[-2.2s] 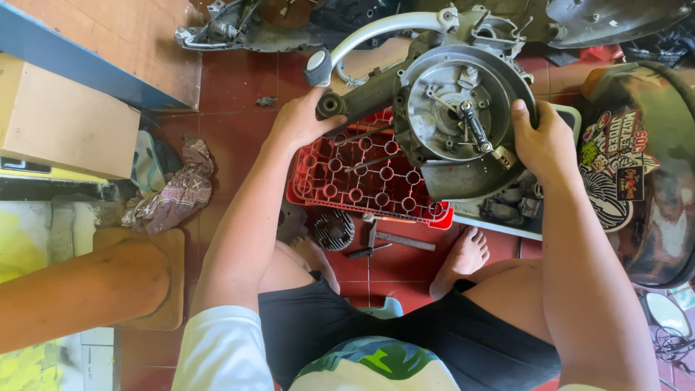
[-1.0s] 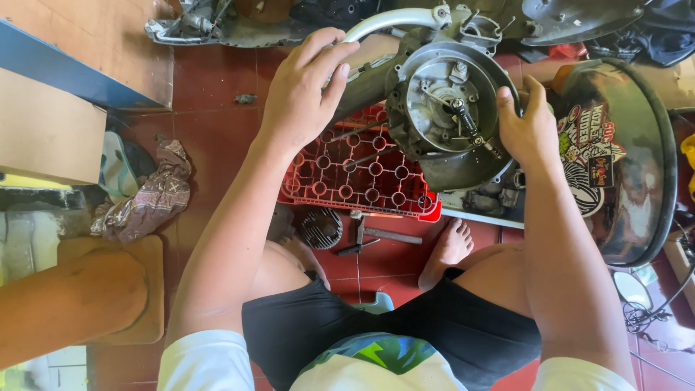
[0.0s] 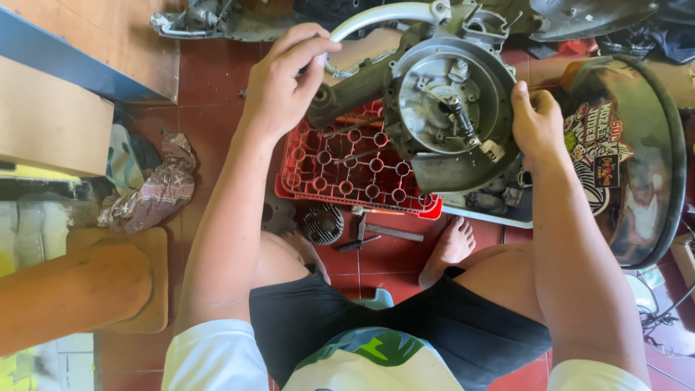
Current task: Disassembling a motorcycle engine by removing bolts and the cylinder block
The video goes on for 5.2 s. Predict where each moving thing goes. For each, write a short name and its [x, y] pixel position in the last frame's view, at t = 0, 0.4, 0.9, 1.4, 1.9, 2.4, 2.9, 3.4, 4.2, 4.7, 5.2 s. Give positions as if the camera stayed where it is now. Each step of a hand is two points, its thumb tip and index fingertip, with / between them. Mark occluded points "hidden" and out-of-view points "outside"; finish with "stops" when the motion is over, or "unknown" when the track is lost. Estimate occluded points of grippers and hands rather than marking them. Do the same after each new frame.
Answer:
grey engine crankcase with kick-start lever: [448, 104] [434, 109] [439, 109] [436, 101] [435, 101] [442, 104] [446, 105] [445, 109] stops
finned cylinder block: [277, 214] [277, 214] [277, 214] [256, 209] [269, 214] [294, 213] [389, 248] [460, 220] [436, 211] [416, 219] [418, 220]
left hand: [318, 56]/[335, 51] [285, 48]/[302, 38] [257, 135]/[240, 114] [257, 205]/[248, 214] [269, 217]/[245, 208] [285, 232]/[274, 206] [365, 249]/[375, 258] [412, 220]/[436, 223] [405, 230]/[414, 213] [396, 239]/[402, 229] [425, 258]/[405, 205]
right hand: [523, 81]/[515, 105] [507, 87]/[514, 121] [513, 88]/[481, 86] [504, 86]/[482, 88] [517, 76]/[531, 118] [522, 70]/[541, 120] [533, 68]/[547, 118] [525, 79]/[535, 126] [515, 76]/[520, 122] [527, 76]/[539, 122] [525, 73]/[533, 120]

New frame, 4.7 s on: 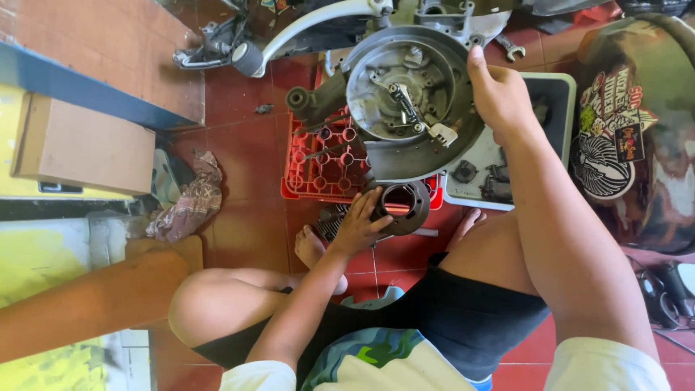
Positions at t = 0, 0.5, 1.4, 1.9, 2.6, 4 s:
finned cylinder block: [400, 205] [400, 205] [394, 205] [376, 251] [207, 198] [155, 163]
small black and chrome metal tool: [408, 110] [408, 110] [408, 110] [408, 110] [414, 93] [357, 169]
left hand: [394, 231]/[391, 218] [414, 245]/[388, 192] [414, 223]/[398, 187] [386, 276]/[368, 224] [161, 204]/[191, 170] [113, 166]/[131, 152]
right hand: [475, 46]/[497, 90] [475, 43]/[493, 89] [473, 36]/[473, 77] [467, 33]/[476, 66] [406, 97]/[415, 81] [361, 173]/[357, 161]

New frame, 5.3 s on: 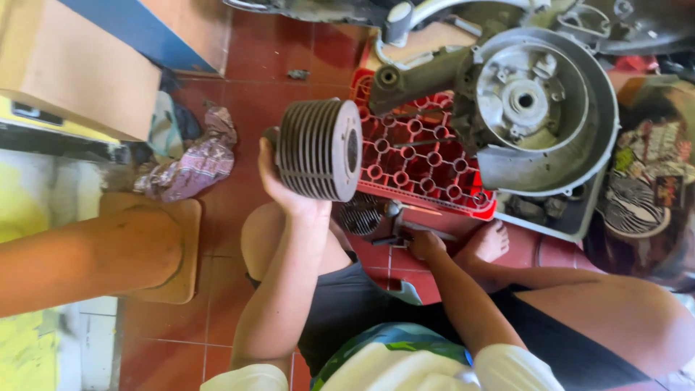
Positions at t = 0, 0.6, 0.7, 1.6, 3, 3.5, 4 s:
grey engine crankcase with kick-start lever: [527, 103] [527, 103] [527, 103] [527, 103] [527, 103] [527, 103] [547, 107]
finned cylinder block: [319, 150] [346, 149] [350, 148] [361, 139] [360, 136] [366, 143] [361, 148]
small black and chrome metal tool: [406, 239] [422, 248] stops
left hand: [260, 131]/[281, 128] [297, 124]/[318, 133] [308, 125]/[328, 133] [326, 121]/[337, 124] [323, 125]/[332, 126] [324, 125]/[329, 122] [327, 122]/[333, 112]
right hand: [407, 239]/[409, 237] [372, 205]/[388, 152] [358, 200]/[384, 146] [374, 190]/[386, 144] [373, 188]/[383, 139] [380, 187]/[388, 138] [467, 161]/[449, 149]

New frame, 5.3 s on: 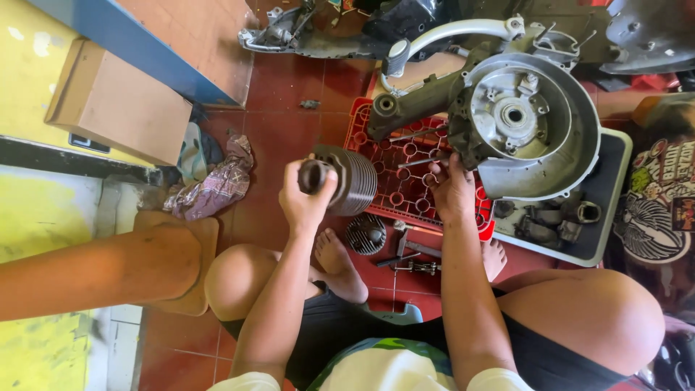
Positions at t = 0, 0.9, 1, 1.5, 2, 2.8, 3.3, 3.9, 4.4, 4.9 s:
finned cylinder block: [342, 181] [358, 169] [357, 169] [353, 170] [353, 168] [315, 192] [314, 199] [318, 200] [314, 195] [314, 195]
left hand: [331, 174]/[311, 164] [370, 180]/[348, 153] [372, 182]/[348, 154] [368, 180]/[349, 148] [370, 175]/[347, 146] [313, 177]/[288, 171] [317, 194]/[293, 187] [325, 206]/[306, 193] [333, 134]/[316, 116] [411, 120]/[396, 103]
right hand: [455, 152]/[452, 153] [448, 153]/[451, 152] [448, 155]/[452, 152] [421, 209]/[440, 188] [529, 118]/[563, 81] [567, 116]/[597, 82] [565, 116]/[592, 94] [567, 109]/[592, 92] [576, 83]/[580, 103] [564, 91]/[570, 99]

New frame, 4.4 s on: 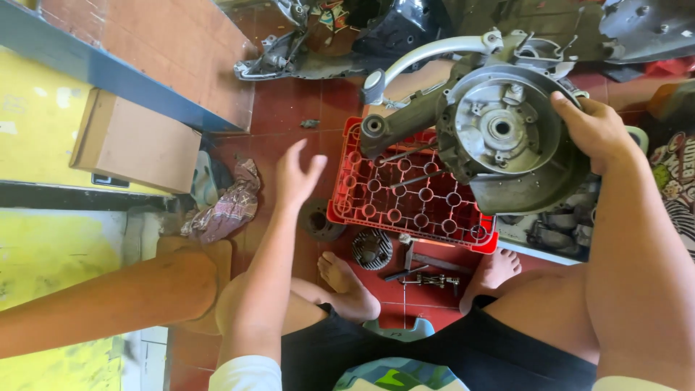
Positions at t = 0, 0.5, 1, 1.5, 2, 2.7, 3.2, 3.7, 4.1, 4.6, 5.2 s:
grey engine crankcase with kick-start lever: [503, 130] [504, 137] [502, 145] [523, 158] [581, 203] [563, 208] [565, 202] [561, 224] [564, 234] [565, 228] [559, 224]
left hand: [320, 160]/[304, 143] [395, 141]/[380, 125] [380, 136]/[371, 126] [376, 140]/[364, 126] [426, 164]/[418, 149] [429, 185]/[420, 152] [433, 188]/[425, 159] [402, 188]/[393, 153] [401, 184]/[399, 153] [405, 182]/[399, 153] [414, 177]/[425, 170]
right hand: [554, 97]/[564, 113] [541, 107]/[552, 112] [545, 113]/[558, 117] [577, 136]/[593, 144] [653, 192]/[637, 165] [624, 201]/[638, 206] [624, 196]/[635, 205] [616, 218]/[635, 221] [605, 236]/[620, 236] [603, 231]/[610, 225] [616, 221]/[625, 223]

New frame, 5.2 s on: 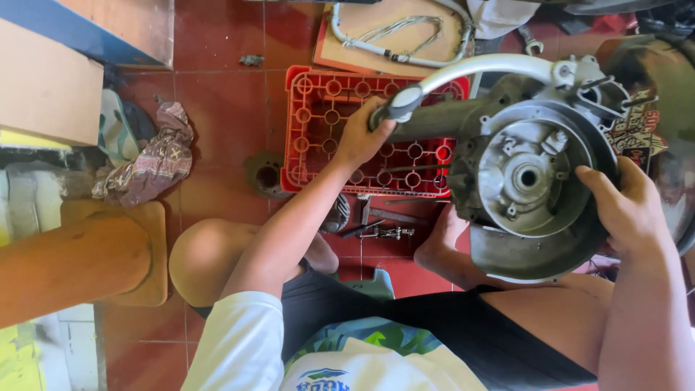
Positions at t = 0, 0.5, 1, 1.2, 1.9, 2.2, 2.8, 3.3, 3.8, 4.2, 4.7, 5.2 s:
grey engine crankcase with kick-start lever: [527, 174] [551, 167] [538, 157] [509, 158] [509, 141] [503, 143] [502, 140] [484, 136] [500, 131] [501, 129] [506, 126] [503, 132]
left hand: [389, 123]/[396, 115] [376, 98]/[385, 105] [345, 66]/[350, 85] [335, 87]/[358, 92] [368, 111]/[370, 114] [363, 115]/[361, 116] [355, 118]/[358, 120] [357, 116]/[356, 118] [362, 109]/[363, 108] [375, 107]/[375, 105] [376, 116]/[374, 103] [274, 133]/[263, 115]
right hand: [584, 170]/[588, 172] [625, 164]/[629, 149] [612, 163]/[600, 148] [577, 158]/[583, 148] [564, 129]/[575, 133] [553, 114]/[574, 130] [556, 104]/[572, 114] unknown

